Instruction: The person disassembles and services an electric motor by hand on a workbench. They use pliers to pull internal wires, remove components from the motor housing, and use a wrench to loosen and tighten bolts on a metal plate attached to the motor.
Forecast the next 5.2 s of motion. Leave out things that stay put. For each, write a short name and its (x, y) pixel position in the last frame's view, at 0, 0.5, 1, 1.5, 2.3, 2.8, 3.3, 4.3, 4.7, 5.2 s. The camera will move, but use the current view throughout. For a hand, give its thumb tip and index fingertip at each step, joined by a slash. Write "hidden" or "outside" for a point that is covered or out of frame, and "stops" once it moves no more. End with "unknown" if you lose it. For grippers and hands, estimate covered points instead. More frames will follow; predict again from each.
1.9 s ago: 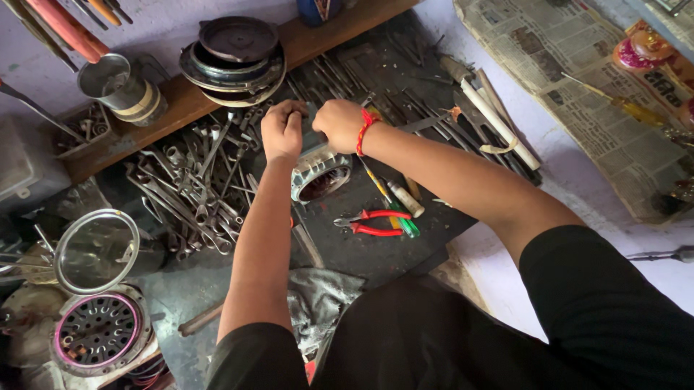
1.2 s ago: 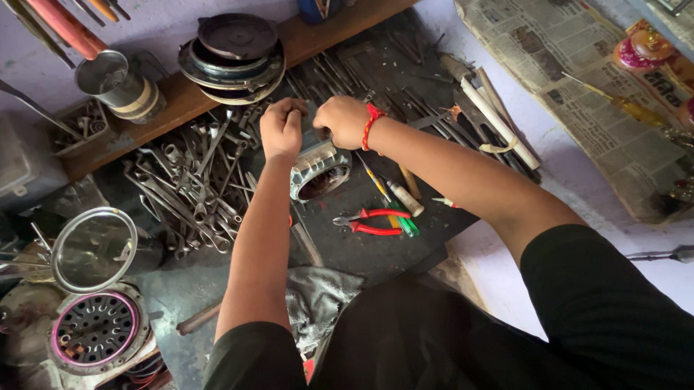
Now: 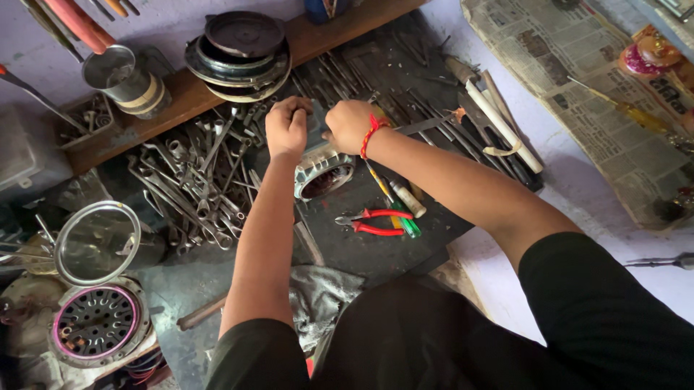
right hand: (325, 139)/(340, 130) (325, 139)/(339, 129) (328, 138)/(340, 129) (327, 135)/(334, 128) (330, 135)/(326, 129) (324, 136)/(326, 124) (329, 135)/(330, 129) (333, 135)/(327, 129) (331, 136)/(334, 131) (326, 142)/(339, 130)

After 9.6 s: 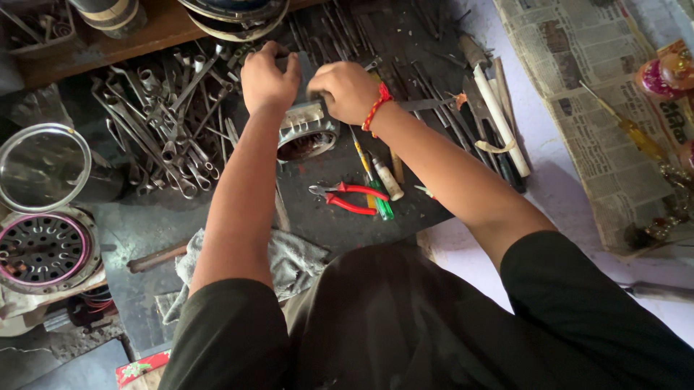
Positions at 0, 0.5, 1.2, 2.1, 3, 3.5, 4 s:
silver metal wrench: hidden hidden (354, 76) (354, 76) (344, 59) (330, 65) (327, 69)
left hand: (294, 56)/(284, 55) (293, 57)/(282, 56) (293, 56)/(282, 54) (295, 57)/(285, 56) (296, 58)/(285, 54) (294, 60)/(298, 53) (294, 62)/(299, 54)
right hand: (322, 96)/(315, 94) (313, 95)/(323, 90) (341, 108)/(340, 102) (369, 104)/(360, 93) (342, 59)/(342, 58) (321, 67)/(327, 62) (316, 62)/(327, 74)

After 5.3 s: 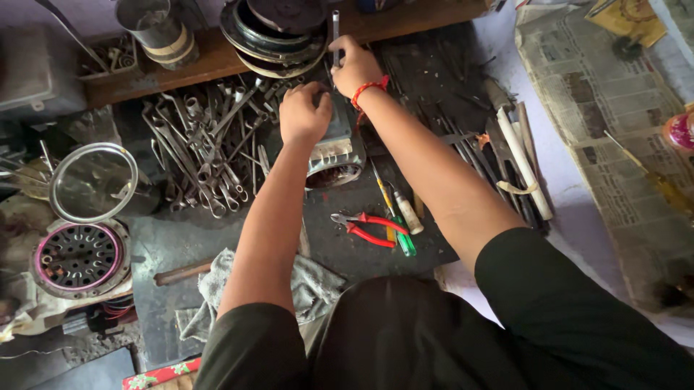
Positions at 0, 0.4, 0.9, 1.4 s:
silver metal wrench: (336, 46) (377, 75) (345, 114) (344, 114)
right hand: (334, 70)/(335, 53) (345, 82)/(357, 84) (339, 109)/(347, 118) (335, 114)/(342, 99)

